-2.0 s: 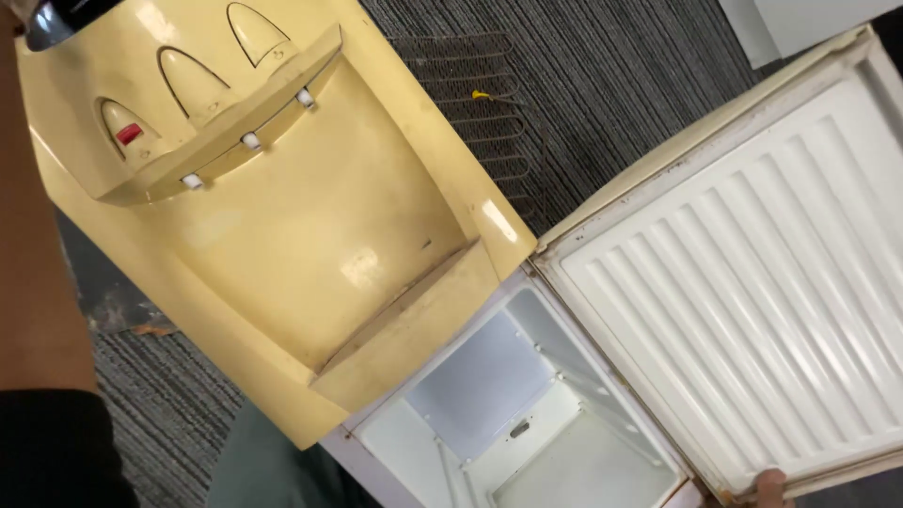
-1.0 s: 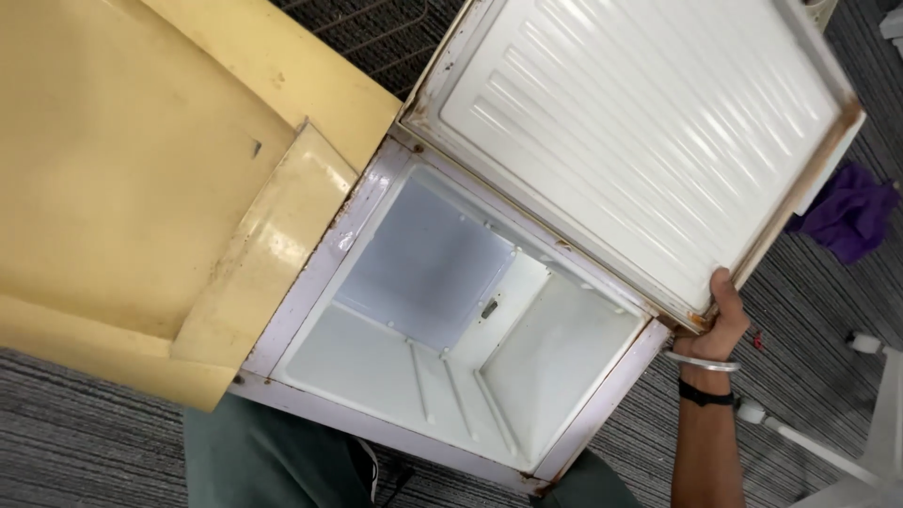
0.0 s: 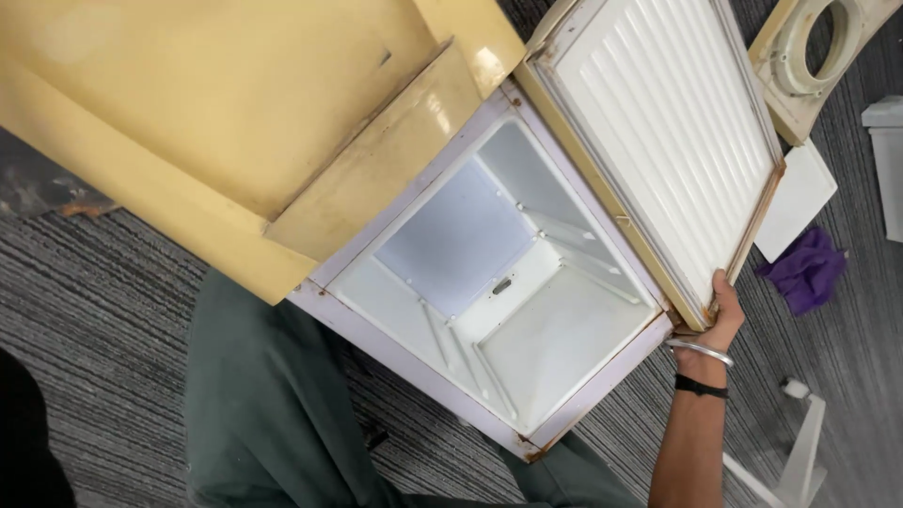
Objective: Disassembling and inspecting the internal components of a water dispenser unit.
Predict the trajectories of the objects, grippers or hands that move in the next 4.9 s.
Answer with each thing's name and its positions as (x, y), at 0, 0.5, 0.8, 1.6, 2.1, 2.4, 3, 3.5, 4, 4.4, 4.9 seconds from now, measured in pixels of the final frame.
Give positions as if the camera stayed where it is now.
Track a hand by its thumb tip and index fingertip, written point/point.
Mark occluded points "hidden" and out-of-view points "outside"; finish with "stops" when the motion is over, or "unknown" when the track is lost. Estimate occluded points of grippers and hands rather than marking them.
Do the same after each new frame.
yellow dispenser front panel: (272, 57) (331, 51) (165, 67) (86, 55) (59, 31) (160, 107) (241, 162) (234, 177) (246, 105) (162, 124) (138, 115)
white ribbed cabinet door: (660, 134) (643, 125) (620, 117) (617, 105) stops
blue-handled screwdriver: hidden hidden hidden (641, 374) (626, 355) (619, 344) (594, 288) (590, 292) (587, 289) (585, 286) (778, 367)
right hand: (721, 274)/(705, 265) (722, 263)/(693, 249) (734, 256)/(689, 232) (689, 343)/(660, 341) (618, 382)/(602, 384) (609, 331)/(603, 335) (583, 281)/(589, 285) (583, 282)/(589, 293) (574, 281)/(587, 289) (573, 284)/(590, 272) (820, 393)/(811, 393)

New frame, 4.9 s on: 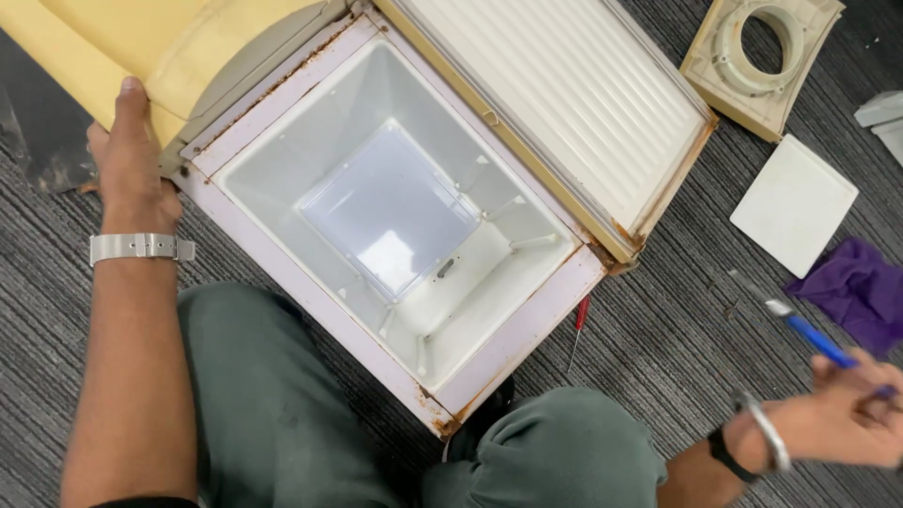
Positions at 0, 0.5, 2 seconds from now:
yellow dispenser front panel: (141, 35) outside (142, 7)
blue-handled screwdriver: (807, 330) (441, 113) (386, 50)
right hand: (870, 356)/(858, 359) (465, 128)/(467, 100) (401, 65)/(414, 70)

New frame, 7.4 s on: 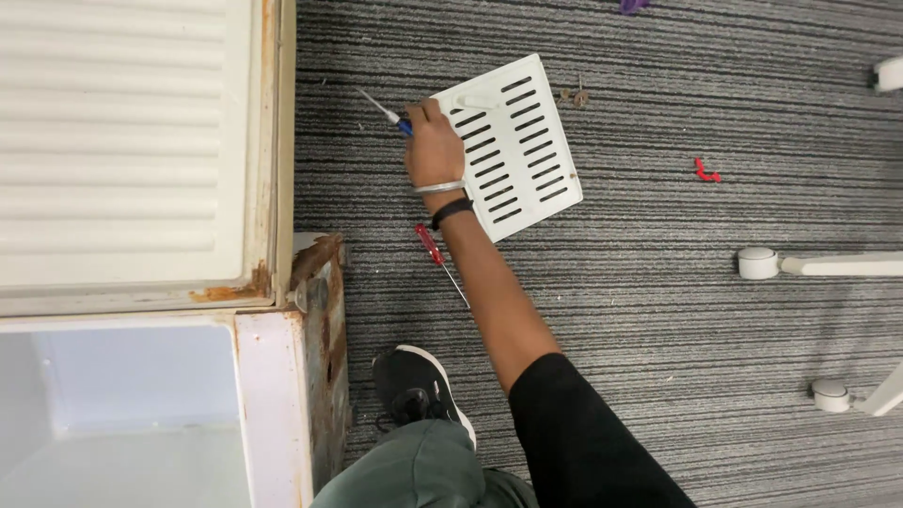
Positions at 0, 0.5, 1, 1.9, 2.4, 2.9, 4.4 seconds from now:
blue-handled screwdriver: (398, 121) (477, 117) (457, 102) outside outside outside outside
white slotted tray: (508, 148) (581, 215) stops
right hand: (413, 134)/(409, 107) (448, 121)/(441, 106) (449, 108)/(456, 105) outside outside outside outside

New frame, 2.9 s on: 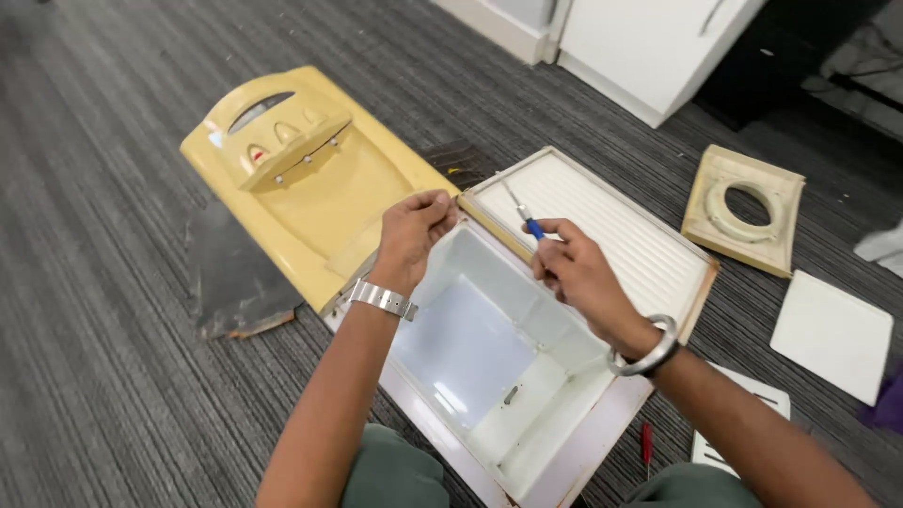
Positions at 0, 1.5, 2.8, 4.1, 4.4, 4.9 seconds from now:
blue-handled screwdriver: (531, 223) (482, 247) (471, 238) stops
small screw: (454, 199) (446, 217) hidden hidden hidden hidden
left hand: (450, 201)/(454, 202) (440, 215)/(445, 218) (441, 213)/(443, 217) (442, 226)/(443, 226) (439, 225)/(442, 225) (435, 214)/(440, 223)
right hand: (541, 243)/(525, 232) (487, 256)/(485, 252) (477, 247)/(484, 250) (474, 249)/(481, 258) stops

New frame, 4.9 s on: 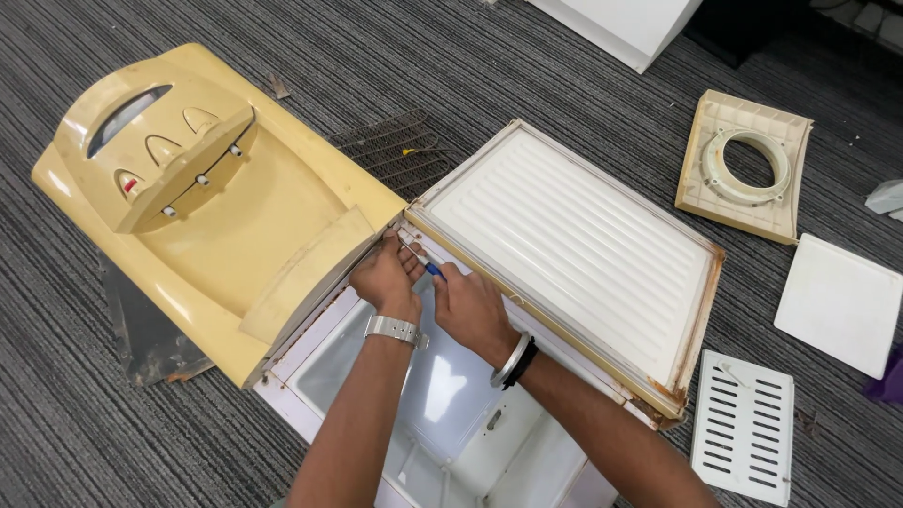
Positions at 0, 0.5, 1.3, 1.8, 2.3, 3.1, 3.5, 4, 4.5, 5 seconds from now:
yellow dispenser front panel: (219, 214) (219, 214) (219, 214) (219, 214) (219, 218) (207, 226) (208, 232) (215, 238) (227, 247) (230, 250)
blue-handled screwdriver: (430, 267) (429, 269) (421, 272) (412, 277) (348, 262) (349, 272) (355, 269) (355, 275) stops
left hand: (394, 230)/(403, 237) (394, 237)/(398, 241) (386, 245)/(392, 247) (377, 248)/(390, 258) (354, 248)/(330, 236) (352, 247)/(325, 228) (350, 249)/(323, 228) (351, 254)/(324, 234) stops
right hand: (436, 278)/(445, 284) (432, 280)/(442, 288) (426, 283)/(434, 291) (420, 286)/(425, 292) (388, 251)/(398, 248) (381, 235)/(390, 233) (379, 234)/(389, 234) (385, 240)/(390, 236) (384, 242)/(384, 240) (385, 235)/(385, 235)

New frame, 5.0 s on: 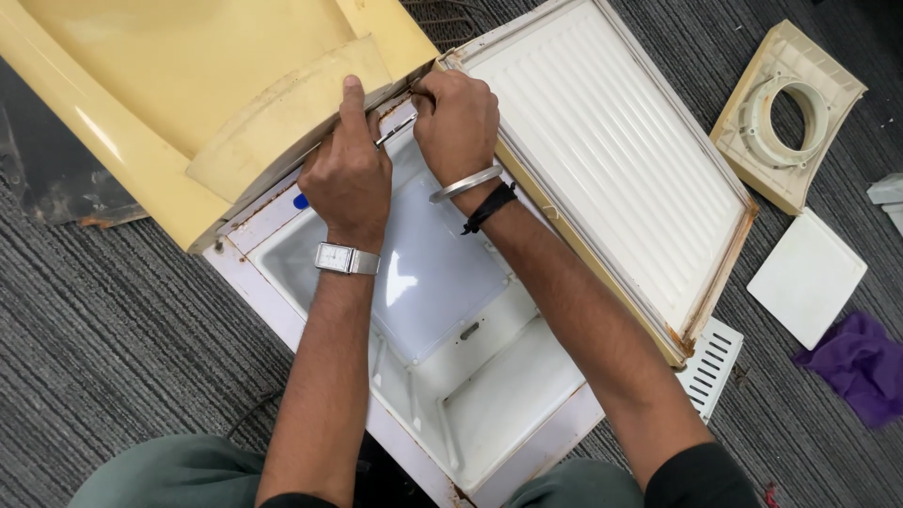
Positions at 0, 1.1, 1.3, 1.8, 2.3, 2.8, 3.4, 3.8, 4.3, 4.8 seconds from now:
yellow dispenser front panel: (190, 56) (184, 61) (182, 59) (173, 58) (140, 44) stops
blue-handled screwdriver: (378, 143) (374, 137) (375, 137) (373, 131) (413, 192) (419, 150) (425, 155) stops
left hand: (373, 110)/(345, 76) (369, 106)/(341, 70) (367, 106)/(339, 70) (363, 100)/(337, 64) (400, 105)/(421, 139) (393, 98)/(422, 125) (401, 121)/(439, 112) (403, 122)/(437, 113) (399, 118)/(434, 108) (416, 124)/(430, 112)
right hand: (420, 92)/(419, 92) (410, 83)/(420, 88) (413, 84)/(421, 91) (411, 93)/(418, 86) (429, 213)/(418, 164) (424, 190)/(439, 143) (431, 190)/(444, 158) (430, 192)/(440, 159) (427, 190)/(438, 157) (436, 175)/(435, 152)

